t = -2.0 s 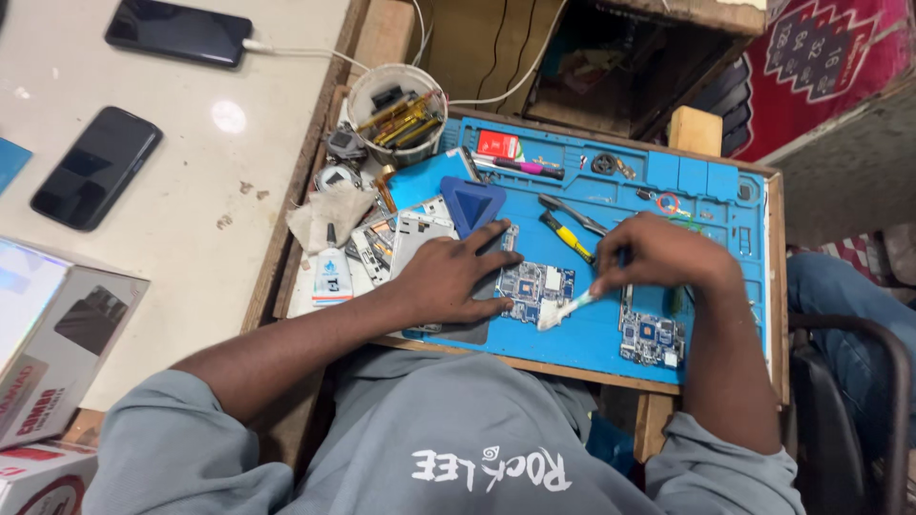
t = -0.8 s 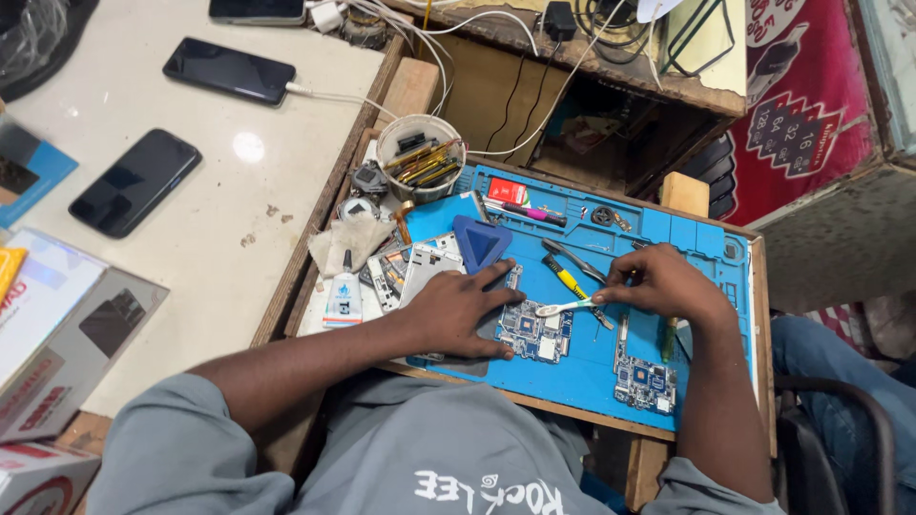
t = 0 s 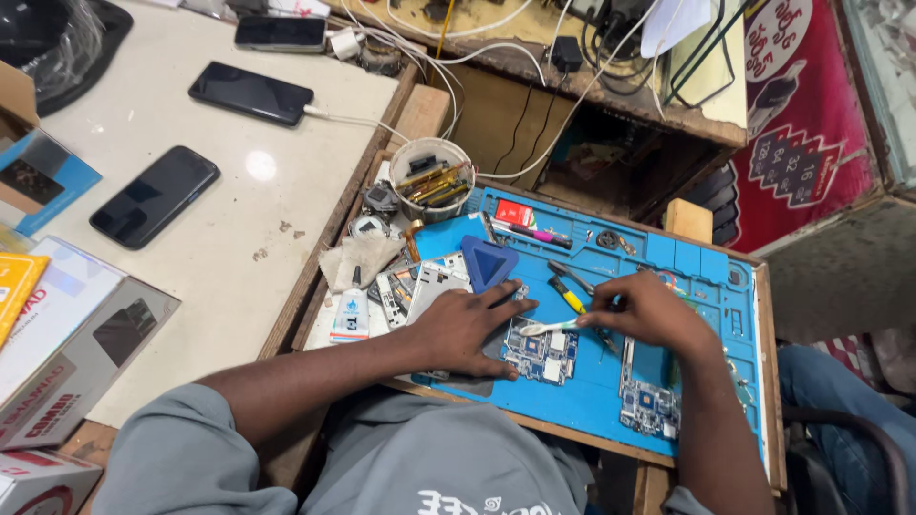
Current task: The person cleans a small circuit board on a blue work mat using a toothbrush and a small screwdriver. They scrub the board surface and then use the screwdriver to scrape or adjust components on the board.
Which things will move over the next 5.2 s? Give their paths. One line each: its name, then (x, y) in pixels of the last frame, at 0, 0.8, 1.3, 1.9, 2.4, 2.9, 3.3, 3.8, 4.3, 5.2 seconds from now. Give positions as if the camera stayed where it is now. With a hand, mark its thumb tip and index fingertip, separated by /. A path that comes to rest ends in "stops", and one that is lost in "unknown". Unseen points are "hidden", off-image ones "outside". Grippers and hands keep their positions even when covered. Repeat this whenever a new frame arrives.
white and green toothbrush: (568, 325) (569, 332) (576, 321) (588, 326) (552, 346) (577, 334) (561, 352) (580, 330) (557, 325) (568, 305)
right hand: (590, 326)/(602, 313) (586, 333)/(595, 322) (590, 327)/(601, 317) (589, 332)/(607, 324) (577, 339)/(591, 329) (581, 339)/(597, 331) (582, 353)/(599, 340) (586, 334)/(600, 326) (578, 327)/(593, 316) (577, 309)/(591, 304)

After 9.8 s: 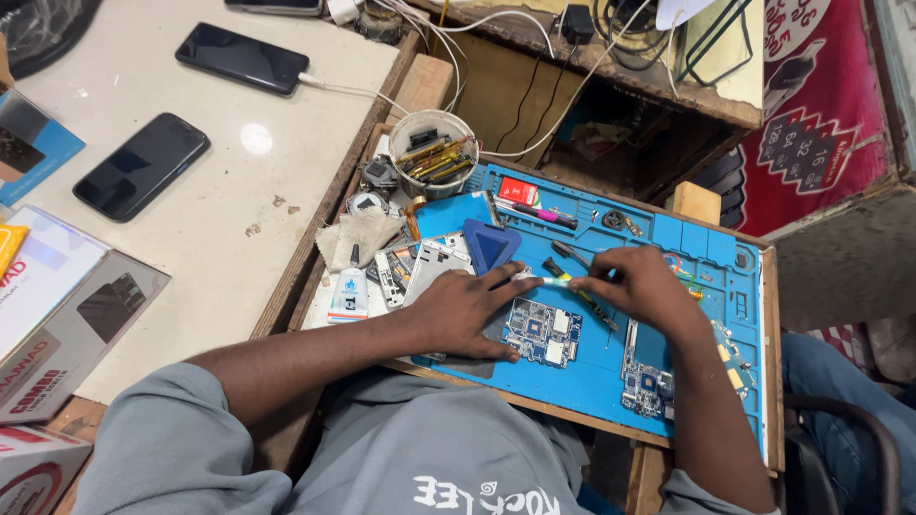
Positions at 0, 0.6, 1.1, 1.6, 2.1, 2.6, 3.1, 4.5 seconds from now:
white and green toothbrush: (561, 282) (577, 275) (572, 279) (574, 272) (572, 284) (578, 282) (604, 277) (598, 285)
left hand: (512, 362)/(533, 277) (511, 362)/(532, 277) (511, 365)/(534, 274) (513, 364)/(526, 279) (530, 353)/(529, 301) outside/(715, 476) (728, 413)/(715, 371) (575, 344)/(612, 274)
right hand: (575, 289)/(596, 283) (588, 284)/(606, 281) (583, 286)/(602, 282) (588, 280)/(603, 277) (585, 289)/(607, 285) (592, 287)/(609, 280) (622, 286)/(640, 273) (613, 298)/(606, 280)

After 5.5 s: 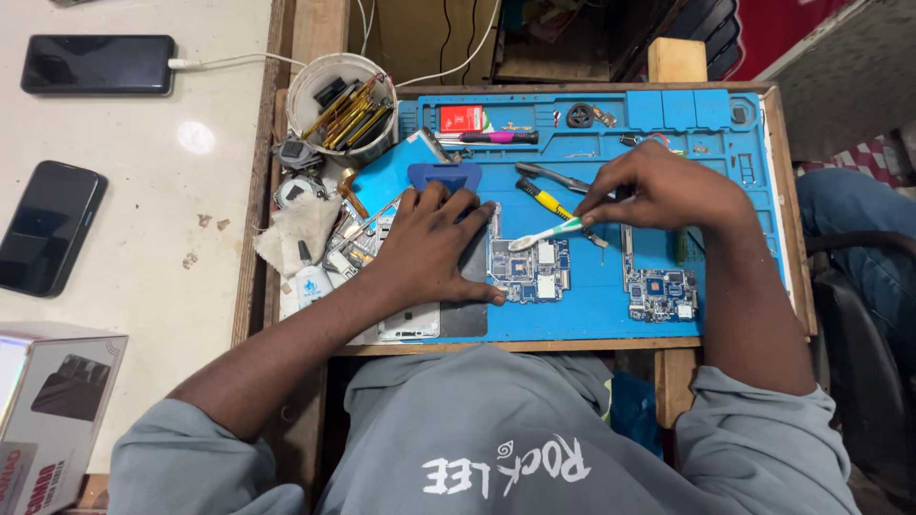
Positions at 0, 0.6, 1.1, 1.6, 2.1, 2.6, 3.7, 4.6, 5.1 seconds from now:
white and green toothbrush: (568, 226) (590, 252) (600, 236) (562, 197) (538, 193) (526, 171) (484, 181) stops
yellow and black screwdriver: (551, 203) (551, 203) (551, 203) (551, 203) (551, 203) (557, 204) (556, 207) (556, 225) (521, 192)
left hand: (501, 307)/(484, 207) (496, 305)/(484, 203) (497, 304)/(485, 203) (497, 307)/(485, 203) (495, 306)/(501, 197) (480, 305)/(483, 210) (431, 257)/(429, 253) (449, 267)/(453, 255) (480, 259)/(476, 236)
right hand: (586, 227)/(574, 216) (607, 244)/(596, 235) (624, 227)/(611, 220) (588, 200)/(584, 184) (567, 226)/(576, 203) (564, 227)/(550, 197) (533, 231)/(540, 198) (543, 248)/(535, 222) (512, 220)/(496, 176)

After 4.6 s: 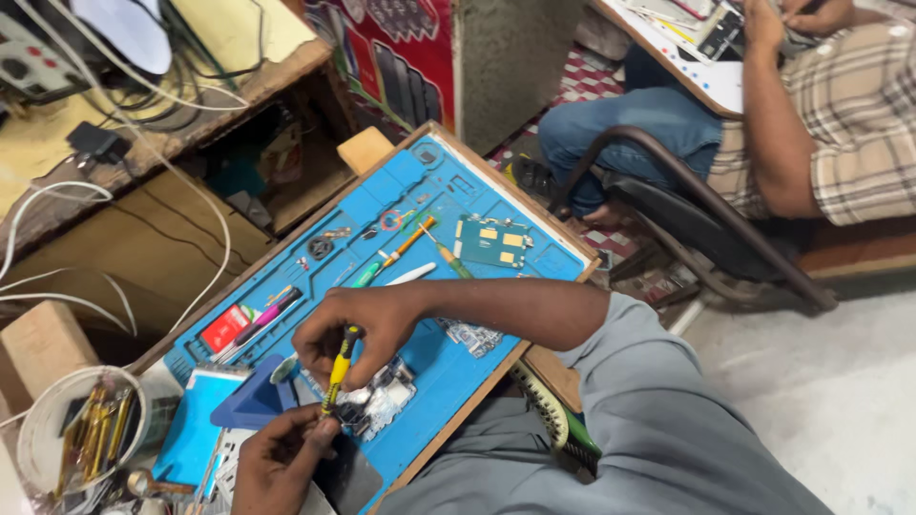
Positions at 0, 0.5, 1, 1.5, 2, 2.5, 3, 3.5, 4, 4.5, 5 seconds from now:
yellow and black screwdriver: (339, 372) (292, 371) (274, 354) (280, 359) (282, 358) (287, 366) (283, 356) (287, 356) (286, 347) (285, 348) (285, 362)
left hand: (330, 430)/(328, 413) (332, 419)/(318, 400) (322, 434)/(288, 395) (349, 459)/(289, 397) (356, 452)/(294, 386) stops
right hand: (352, 390)/(331, 373) (312, 387)/(270, 367) (293, 351)/(242, 309) (301, 354)/(249, 321) (303, 348)/(250, 314) (305, 358)/(268, 321) (305, 346)/(268, 307) (305, 344)/(268, 302) (306, 338)/(269, 299) (303, 340)/(266, 299) (308, 351)/(270, 312)

